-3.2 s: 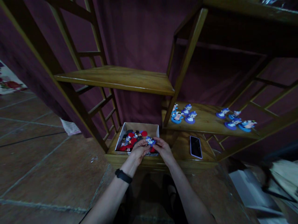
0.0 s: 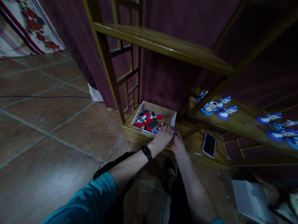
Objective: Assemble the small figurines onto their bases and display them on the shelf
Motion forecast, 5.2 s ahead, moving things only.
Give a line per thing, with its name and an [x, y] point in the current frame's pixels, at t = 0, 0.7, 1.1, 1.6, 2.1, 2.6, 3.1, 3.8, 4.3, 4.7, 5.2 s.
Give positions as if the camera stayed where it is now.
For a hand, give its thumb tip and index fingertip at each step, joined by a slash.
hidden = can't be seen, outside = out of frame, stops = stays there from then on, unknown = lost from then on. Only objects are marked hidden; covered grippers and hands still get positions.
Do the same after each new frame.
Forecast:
purple and white figurine with purple base: [175, 132] [174, 131] [169, 126] [168, 123] [169, 126] [168, 125] [169, 125] [170, 122] [171, 125] [174, 129] [179, 142]
left hand: [170, 133]/[173, 129] [167, 133]/[173, 129] [168, 131]/[171, 126] [169, 129]/[169, 125] [167, 123]/[168, 125] [166, 122]/[169, 128] [166, 122]/[169, 127] [169, 128]/[168, 123] [170, 131]/[168, 126] [174, 135]/[172, 130] [177, 143]/[175, 141]
right hand: [169, 132]/[171, 129] [169, 132]/[171, 129] [171, 129]/[170, 126] [172, 127]/[172, 125] [172, 127]/[170, 126] [172, 126]/[171, 127] [173, 126]/[171, 127] [175, 128]/[174, 123] [172, 128]/[172, 123] [172, 132]/[174, 126] [177, 143]/[179, 138]

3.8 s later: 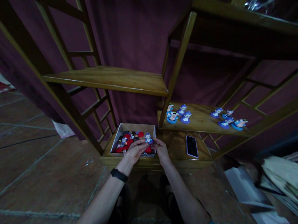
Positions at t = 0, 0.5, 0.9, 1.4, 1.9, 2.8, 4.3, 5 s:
purple and white figurine with purple base: [149, 139] [149, 142] [153, 145] [160, 156] [167, 162] [183, 160] [180, 161] [180, 162]
left hand: [148, 144]/[147, 141] [150, 148]/[147, 143] [153, 151]/[151, 146] [158, 158]/[156, 156] [164, 166]/[163, 161] [184, 170]/[181, 160] [171, 168]/[177, 161] [171, 169]/[178, 161]
right hand: [154, 143]/[152, 139] [150, 144]/[150, 139] [152, 148]/[153, 141] [158, 158]/[159, 153] [168, 166]/[168, 160] [186, 164]/[183, 160] [178, 166]/[179, 162] [178, 165]/[179, 161]

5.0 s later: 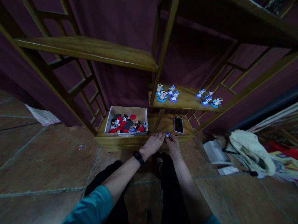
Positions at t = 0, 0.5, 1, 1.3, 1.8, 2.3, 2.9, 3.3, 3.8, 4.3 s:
purple and white figurine with purple base: [168, 135] [164, 135] [162, 138] [161, 139] [160, 134] [162, 134] [161, 134] [161, 132] [168, 130] [189, 86]
right hand: [166, 138]/[167, 135] [166, 137]/[168, 132] [165, 151]/[168, 132] [148, 164]/[145, 148] [166, 139]/[168, 133] [163, 136]/[162, 134] [164, 134]/[163, 133] [162, 134]/[162, 131] [171, 130]/[172, 124] [189, 85]/[191, 81]

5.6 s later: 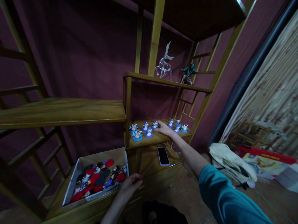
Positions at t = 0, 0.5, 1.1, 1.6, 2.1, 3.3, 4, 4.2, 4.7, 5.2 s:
white cardboard box of figurine parts: [98, 175] [98, 175] [98, 175] [98, 175] [98, 175] [98, 175] [98, 175] [100, 174] [107, 168] [99, 175]
left hand: [143, 181]/[143, 180] [141, 181]/[141, 179] [100, 169]/[100, 167] [64, 182]/[60, 180] [57, 185]/[53, 181] [52, 188]/[46, 185] [55, 185]/[50, 181] [52, 187]/[46, 184] [48, 189]/[41, 187] [57, 184]/[53, 180]

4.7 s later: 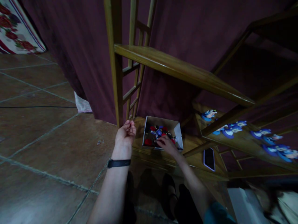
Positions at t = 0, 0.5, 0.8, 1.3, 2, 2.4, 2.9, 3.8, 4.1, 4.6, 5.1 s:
white cardboard box of figurine parts: [162, 134] [158, 136] [156, 136] [158, 134] [156, 134] [159, 133] stops
small white and black figurine: hidden hidden hidden hidden hidden [169, 141] [170, 137] [154, 125] [156, 126] [169, 133] [176, 136]
left hand: [131, 125]/[128, 122] [135, 125]/[134, 121] [134, 125]/[133, 120] [136, 125]/[135, 121] [136, 125]/[135, 121] [142, 127]/[142, 123] [169, 134]/[167, 131] [157, 130]/[154, 126] [159, 130]/[157, 126] [171, 136]/[167, 132] [172, 141]/[171, 133]
right hand: [159, 143]/[158, 140] [143, 146]/[142, 147] [142, 146]/[139, 146] [149, 144]/[146, 142] [168, 143]/[167, 140] [166, 142]/[166, 137] [174, 135]/[171, 136] [162, 147]/[162, 144] [168, 139]/[167, 134] [172, 138]/[170, 135] [176, 136]/[173, 134]

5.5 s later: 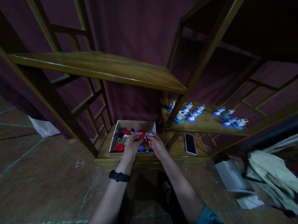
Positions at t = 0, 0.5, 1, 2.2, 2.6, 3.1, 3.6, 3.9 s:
round red base: [142, 136] [134, 135] [123, 133] [115, 134] [117, 136] hidden hidden hidden
round red base: hidden hidden hidden [139, 139] [142, 141] [142, 140] [124, 135] [118, 135]
left hand: [145, 140]/[143, 134] [137, 136]/[134, 132] [123, 135]/[121, 130] [115, 136]/[113, 131] [117, 138]/[115, 132] [120, 138]/[119, 133] [126, 135]/[125, 133] [118, 135]/[117, 131]
right hand: [148, 136]/[147, 134] [150, 137]/[149, 136] [151, 142]/[149, 138] [139, 142]/[138, 138] [143, 141]/[144, 139] [143, 139]/[144, 137] [132, 131]/[129, 130] [136, 139]/[127, 137]

